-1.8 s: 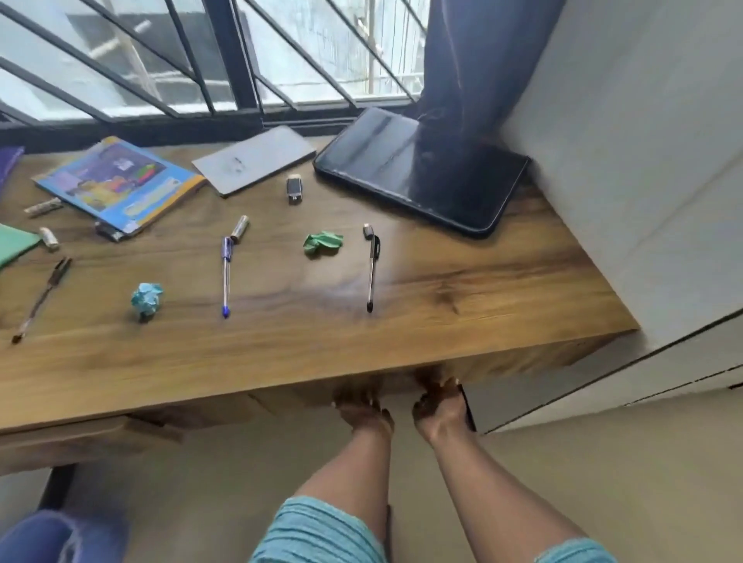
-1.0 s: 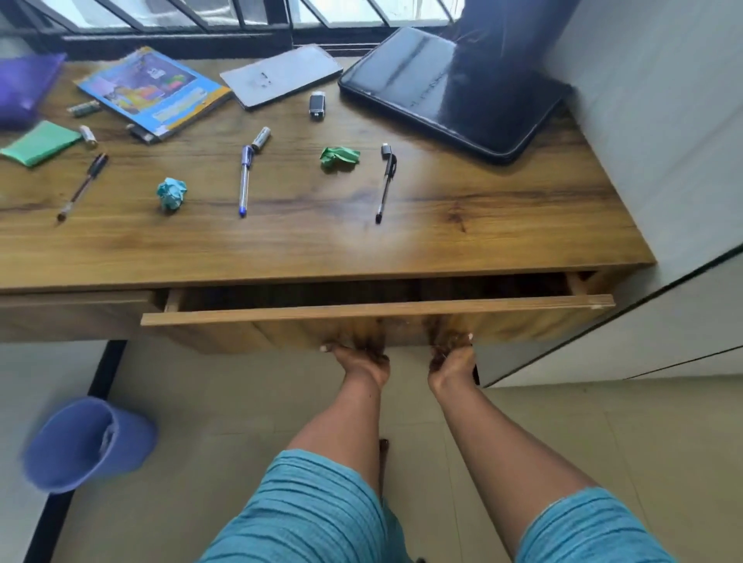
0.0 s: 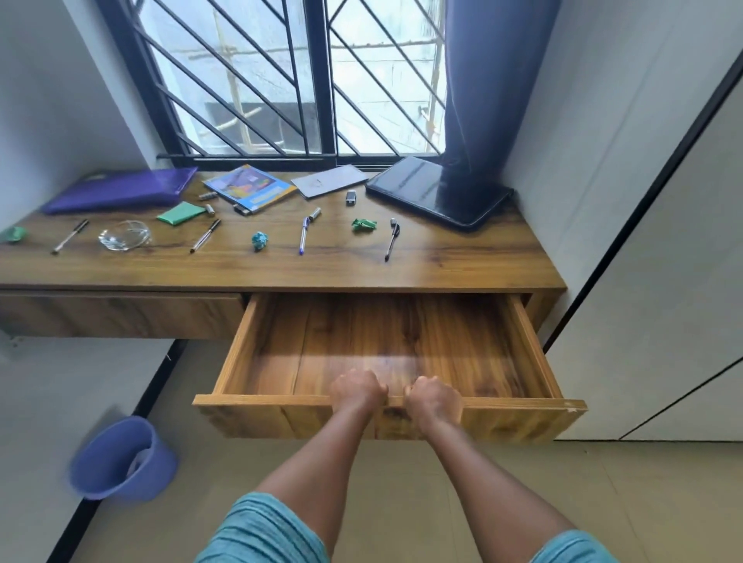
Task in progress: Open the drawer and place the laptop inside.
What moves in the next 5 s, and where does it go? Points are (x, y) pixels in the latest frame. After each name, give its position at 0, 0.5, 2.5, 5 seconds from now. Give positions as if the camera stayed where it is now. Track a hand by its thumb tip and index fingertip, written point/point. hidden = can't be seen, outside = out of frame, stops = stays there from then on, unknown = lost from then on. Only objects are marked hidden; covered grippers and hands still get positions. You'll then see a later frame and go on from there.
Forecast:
wooden drawer: (389, 360) (390, 405) (429, 383) (429, 383)
black laptop case: (439, 193) (439, 193) (441, 187) (344, 381)
left hand: (381, 383)/(372, 397) (378, 483)/(365, 486) (447, 206)/(452, 210) (247, 326)/(264, 366)
right hand: (414, 382)/(417, 397) (405, 473)/(412, 460) (464, 202)/(459, 210) (422, 385)/(416, 380)

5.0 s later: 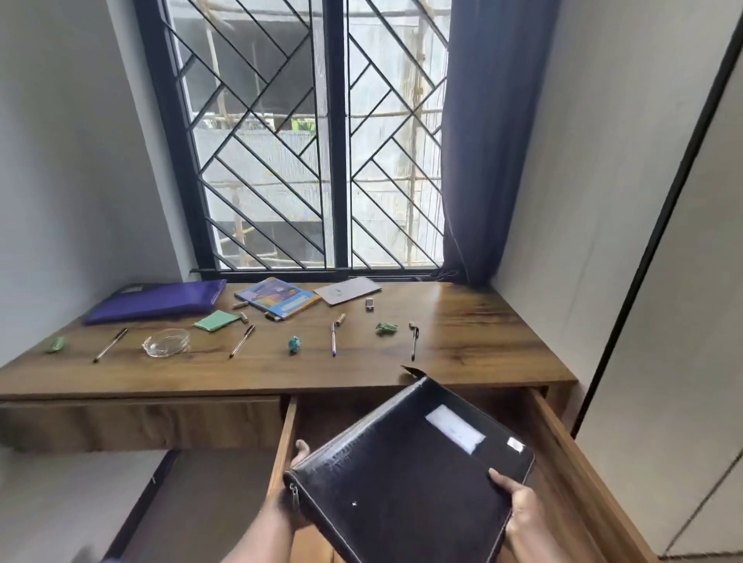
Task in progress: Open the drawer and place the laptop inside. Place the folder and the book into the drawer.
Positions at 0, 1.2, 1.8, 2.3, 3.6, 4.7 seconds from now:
black laptop case: (412, 476) (385, 450) (384, 449) (388, 453) (378, 512) (378, 512)
purple plastic folder: (157, 301) (157, 301) (157, 301) (157, 301) (157, 301) (172, 310)
left hand: (311, 426)/(331, 466) (325, 510)/(292, 503) (318, 510)/(303, 525) (317, 549)/(284, 512) (127, 397)/(130, 386) (126, 312)/(92, 308)
right hand: (483, 477)/(477, 472) (399, 478)/(406, 473) (406, 472)/(407, 512) (377, 472)/(377, 493) (175, 367)/(182, 374) (210, 294)/(217, 290)

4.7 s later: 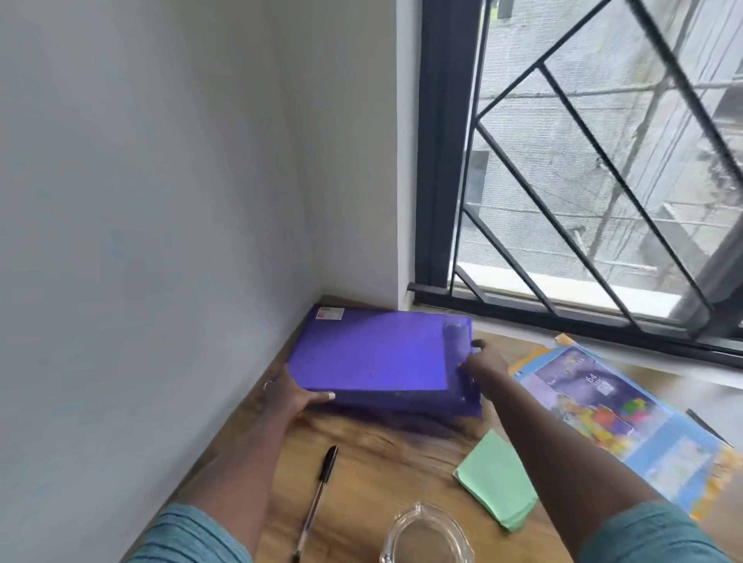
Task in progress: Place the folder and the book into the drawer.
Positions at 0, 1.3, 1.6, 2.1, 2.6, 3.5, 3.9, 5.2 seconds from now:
purple plastic folder: (383, 358) outside outside hidden hidden hidden hidden hidden
left hand: (334, 394)/(284, 365) outside/(302, 526) outside unknown
right hand: (462, 367)/(469, 351) outside unknown

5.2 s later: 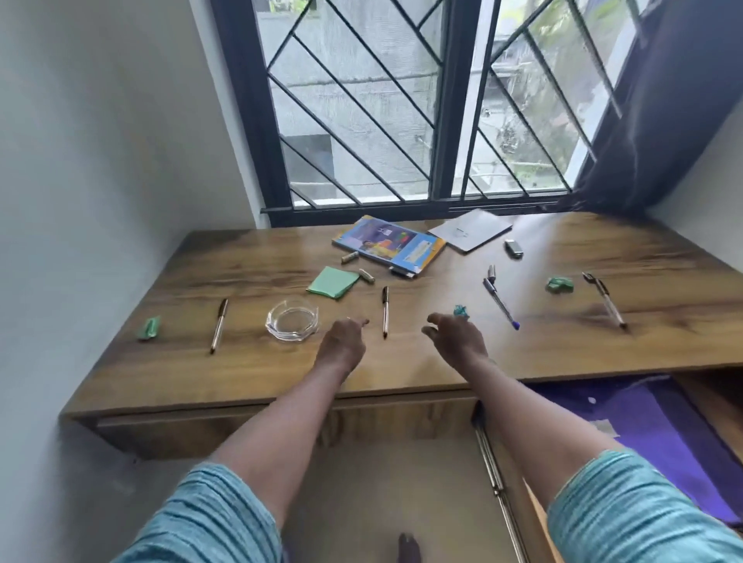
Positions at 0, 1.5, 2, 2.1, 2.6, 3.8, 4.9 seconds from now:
colorful book: (389, 244) (393, 210) (347, 200) (329, 230) (405, 303) outside outside
left hand: (353, 330)/(367, 314) (389, 225)/(388, 236) (376, 187)/(380, 199) (361, 228)/(371, 233) (437, 327)/(433, 303) (678, 559)/outside outside
right hand: (427, 328)/(429, 319) (419, 203)/(423, 195) (402, 223)/(398, 219) (385, 259)/(385, 252) (470, 337)/(467, 319) outside outside

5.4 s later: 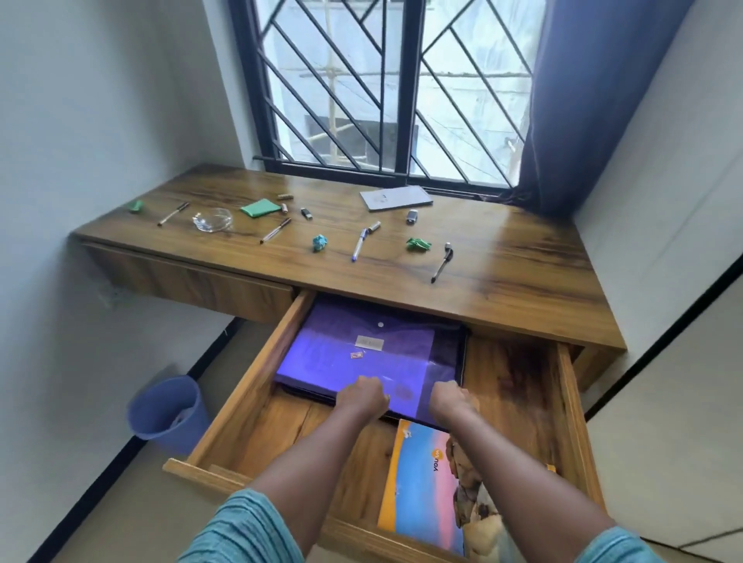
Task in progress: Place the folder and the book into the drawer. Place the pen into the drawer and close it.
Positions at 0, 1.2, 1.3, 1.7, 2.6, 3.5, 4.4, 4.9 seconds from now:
spiral notepad with black cover and white back: (396, 197) (396, 197) (396, 197) (396, 197) (385, 200) (304, 182) (299, 310) (420, 391)
left hand: (382, 393)/(372, 398) (236, 238)/(247, 222) (252, 223)/(262, 206) (302, 197)/(308, 187) (360, 190)/(362, 197) (276, 169)/(283, 171) (245, 318)/(253, 306) (377, 393)/(391, 381)
right hand: (443, 400)/(439, 397) (253, 232)/(257, 235) (267, 223)/(272, 226) (325, 202)/(333, 200) (381, 206)/(390, 208) (288, 195)/(295, 187) (276, 348)/(294, 340) (415, 442)/(423, 430)

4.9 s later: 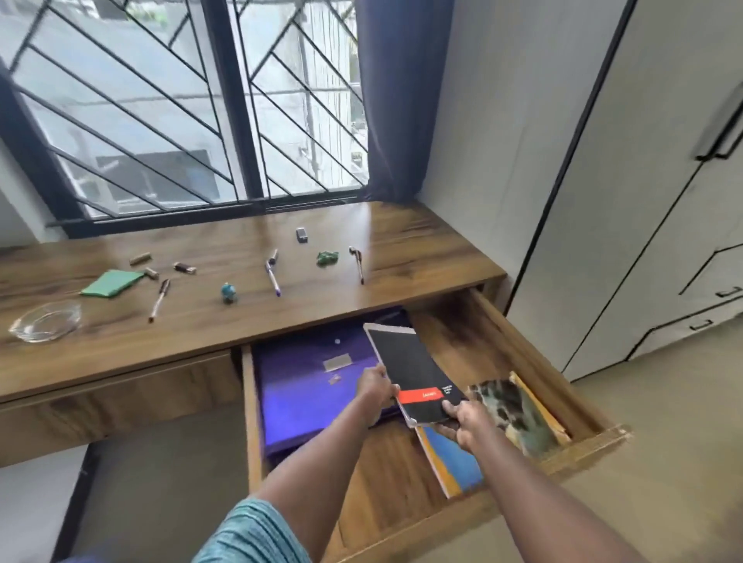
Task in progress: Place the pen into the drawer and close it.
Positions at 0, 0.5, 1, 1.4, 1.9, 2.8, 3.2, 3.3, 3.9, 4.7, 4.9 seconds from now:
spiral notepad with black cover and white back: (412, 374) (457, 348) (457, 342) stops
blue-capped pen: (273, 279) (273, 279) (273, 279) (273, 279) (273, 279) (276, 277) (320, 330) (332, 364) (378, 456) (373, 464) (371, 465)
black-capped pen: (359, 267) (359, 267) (359, 267) (359, 267) (359, 267) (360, 274) (367, 302) (368, 323) (392, 447) (400, 453) (401, 454)
left hand: (389, 394)/(397, 376) (454, 375)/(456, 373) (456, 375)/(451, 376) (456, 376)/(451, 375) (332, 299)/(322, 299) (279, 286)/(274, 293) (324, 339)/(325, 344) (339, 369)/(342, 377) (370, 459)/(380, 468) (370, 470)/(373, 473) (368, 474)/(370, 478)
right hand: (443, 411)/(443, 398) (489, 373)/(492, 359) (482, 363)/(482, 363) (484, 365)/(479, 368) (412, 288)/(410, 291) (368, 264)/(366, 273) (380, 308)/(378, 313) (381, 331)/(380, 335) (406, 443)/(400, 447) (410, 461)/(403, 467) (410, 464)/(405, 468)

